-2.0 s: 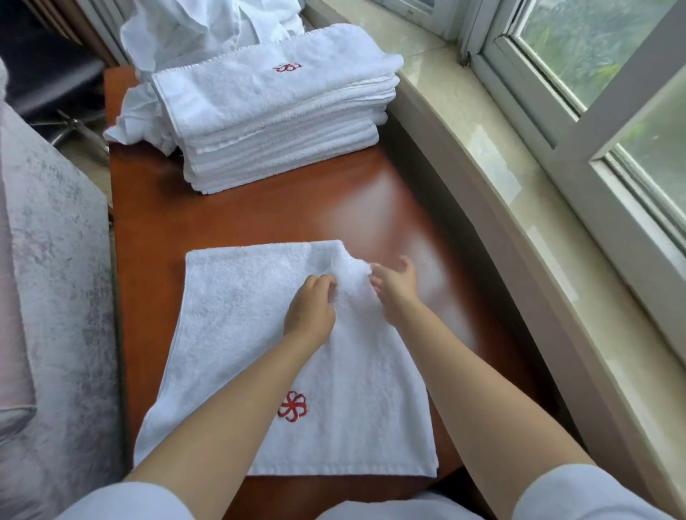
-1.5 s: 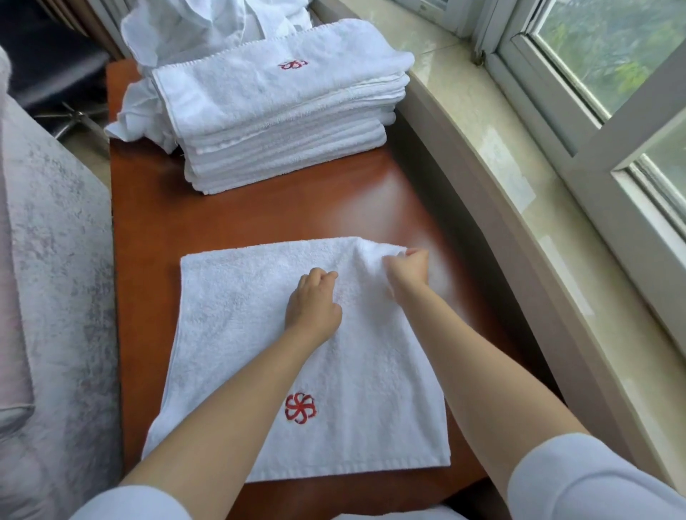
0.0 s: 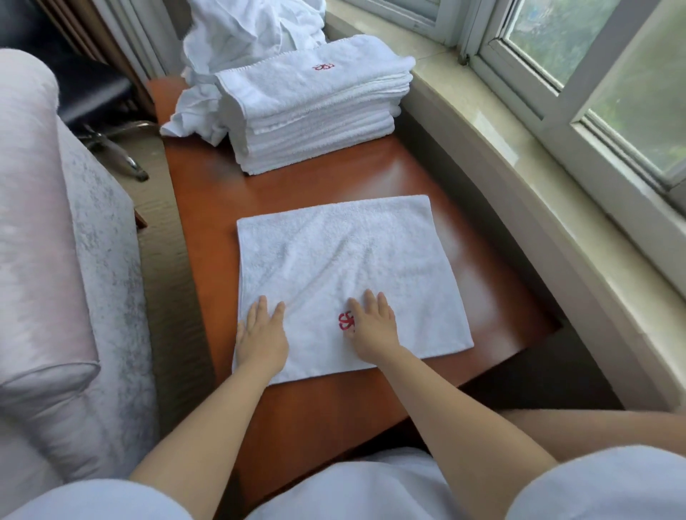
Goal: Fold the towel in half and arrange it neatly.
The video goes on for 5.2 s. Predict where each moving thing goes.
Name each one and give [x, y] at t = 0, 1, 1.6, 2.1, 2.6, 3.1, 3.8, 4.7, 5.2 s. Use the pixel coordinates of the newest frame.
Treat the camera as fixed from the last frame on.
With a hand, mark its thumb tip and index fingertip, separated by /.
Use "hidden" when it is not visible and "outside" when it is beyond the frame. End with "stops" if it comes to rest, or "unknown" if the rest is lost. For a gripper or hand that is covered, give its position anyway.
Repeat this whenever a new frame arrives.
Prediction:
white towel with red flower logo: [345, 284] [337, 297] [348, 290] [343, 282] [343, 284] [337, 289] [327, 299] [339, 297] [345, 307]
left hand: [272, 326]/[277, 297] [261, 322]/[257, 324] [260, 262]/[255, 268] [245, 219]/[241, 234] [246, 239]/[243, 243] [256, 296]/[241, 278] [250, 373]/[240, 399] [244, 366]/[232, 362] [245, 337]/[231, 344]
right hand: [350, 324]/[352, 299] [296, 355]/[305, 372] [303, 272]/[300, 263] [304, 235]/[302, 238] [286, 252]/[300, 230] [302, 306]/[320, 276] [367, 359]/[391, 332] [465, 326]/[477, 331] [449, 308]/[459, 295]

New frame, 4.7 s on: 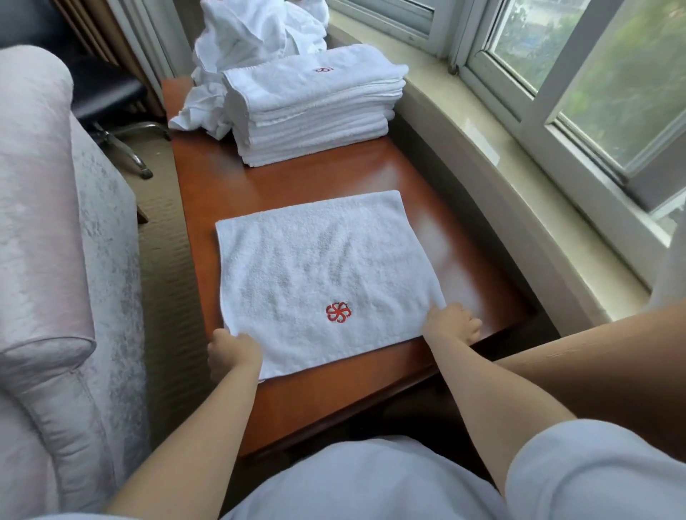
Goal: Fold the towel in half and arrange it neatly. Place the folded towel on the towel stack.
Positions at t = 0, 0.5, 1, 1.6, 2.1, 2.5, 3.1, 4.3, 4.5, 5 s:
white towel with red flower logo: [327, 277] [333, 285] [329, 277] [318, 249] [319, 258] [304, 256] [180, 231] outside outside outside
left hand: [235, 337]/[224, 334] [238, 311]/[224, 318] [230, 267]/[229, 277] [181, 220]/[174, 234] [244, 267]/[214, 275] [238, 263]/[224, 266] [177, 191]/[190, 181] outside outside outside
right hand: [445, 308]/[456, 315] [430, 291]/[441, 281] [435, 248]/[439, 254] [460, 197]/[457, 205] [404, 255]/[417, 256] [383, 246]/[393, 250] [279, 212]/[286, 207] outside outside outside

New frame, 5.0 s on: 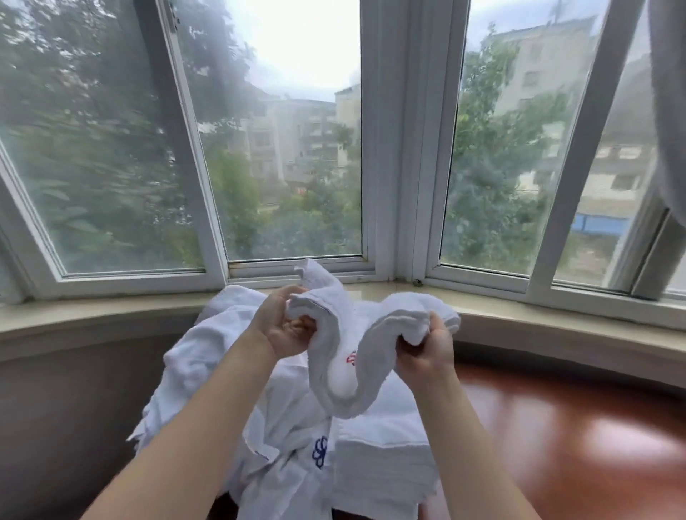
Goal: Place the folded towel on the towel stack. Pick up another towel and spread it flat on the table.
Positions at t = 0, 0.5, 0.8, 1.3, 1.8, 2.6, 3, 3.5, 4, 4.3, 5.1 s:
white towel with red flower logo: [356, 348] [358, 324] [344, 323] [376, 311] [405, 340] [396, 352] [394, 358] [401, 358] stops
white towel with red flower logo: hidden hidden hidden hidden hidden hidden hidden [276, 384] [229, 359] [188, 364] [245, 415]
left hand: [323, 304]/[304, 301] [320, 284]/[322, 283] [320, 281]/[312, 276] [360, 264]/[355, 261] [374, 286]/[377, 277] [381, 329]/[386, 323] [379, 342]/[392, 328] [316, 321]/[334, 321] [241, 325]/[256, 311] [213, 302]/[205, 302] [256, 345]/[254, 344]
right hand: [408, 311]/[422, 329] [387, 318]/[388, 305] [351, 322]/[375, 314] [368, 328]/[378, 316] [407, 395]/[439, 400] [380, 371]/[408, 365] [364, 376]/[403, 372] [317, 357]/[341, 356] [247, 306]/[258, 316] [203, 340]/[244, 308] [314, 379]/[313, 360]

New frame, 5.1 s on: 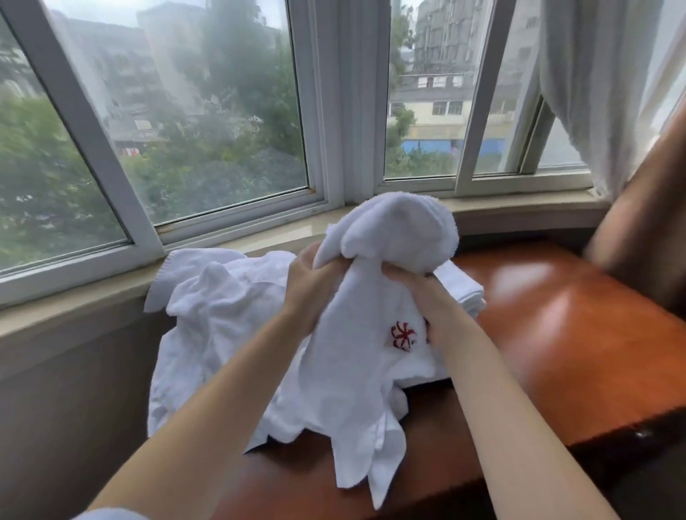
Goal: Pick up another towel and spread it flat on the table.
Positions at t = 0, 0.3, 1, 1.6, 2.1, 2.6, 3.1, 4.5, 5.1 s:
white towel with red flower logo: [370, 322] [482, 336] [554, 358] [613, 330] [605, 317] [664, 318] [579, 280] [618, 310] [622, 301]
left hand: [354, 257]/[348, 258] [479, 282]/[471, 266] [549, 313]/[553, 303] [599, 293]/[598, 295] [595, 282]/[597, 285] [641, 295]/[654, 300] [542, 255]/[525, 222] outside [673, 317]/[681, 325]
right hand: [446, 257]/[425, 247] [501, 287]/[497, 299] [596, 315]/[588, 327] [644, 285]/[636, 283] [618, 280]/[607, 278] [655, 266]/[649, 274] [603, 271]/[577, 268] [669, 289]/[645, 281] [635, 265]/[635, 258]

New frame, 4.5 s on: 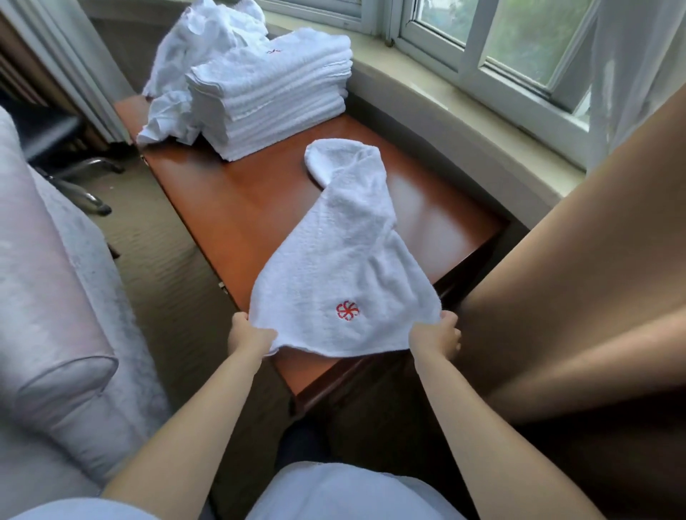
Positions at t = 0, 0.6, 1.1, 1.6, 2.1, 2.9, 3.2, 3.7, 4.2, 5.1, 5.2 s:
white towel with red flower logo: [345, 263] [333, 241] [336, 231] [334, 244] [337, 263] [331, 260] [332, 261] [339, 286] [352, 300] [342, 307] [339, 303]
left hand: [269, 334]/[253, 318] [339, 300]/[337, 313] [335, 284]/[337, 281] [346, 282]/[344, 323] [302, 289]/[299, 295] [339, 199]/[339, 227] [308, 214]/[292, 219] [292, 278]/[288, 280] [291, 282]/[287, 277] [205, 264]/[209, 259] [212, 252]/[214, 251]
right hand: [426, 333]/[441, 315] [403, 251]/[399, 236] [383, 255]/[391, 241] [419, 260]/[415, 267] [381, 288]/[385, 300] [357, 231]/[360, 239] [376, 225]/[379, 229] [413, 222]/[425, 219] [433, 253]/[438, 247] [462, 235]/[459, 227] [454, 217]/[447, 217]

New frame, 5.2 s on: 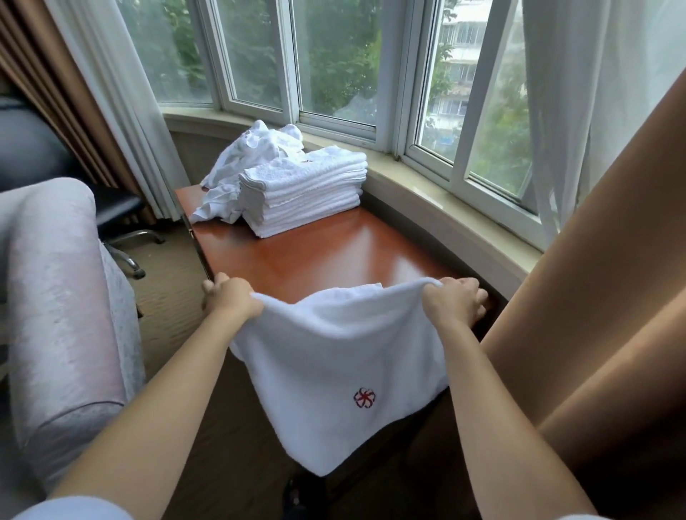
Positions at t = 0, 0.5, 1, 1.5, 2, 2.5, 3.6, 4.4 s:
white towel with red flower logo: [343, 354] [330, 314] [328, 291] [334, 294] [335, 293] [338, 289] [343, 310] [325, 307]
left hand: [245, 303]/[246, 303] [271, 240]/[275, 236] [306, 242]/[311, 233] [320, 285]/[326, 273] [294, 315]/[280, 323] [306, 302]/[308, 312] [263, 332]/[265, 328] [255, 336]/[265, 323]
right hand: [438, 287]/[435, 288] [415, 232]/[405, 224] [358, 254]/[376, 250] [359, 286]/[364, 276] [394, 313]/[400, 315] [385, 321]/[390, 313] [331, 349]/[338, 338] [314, 294]/[318, 301]

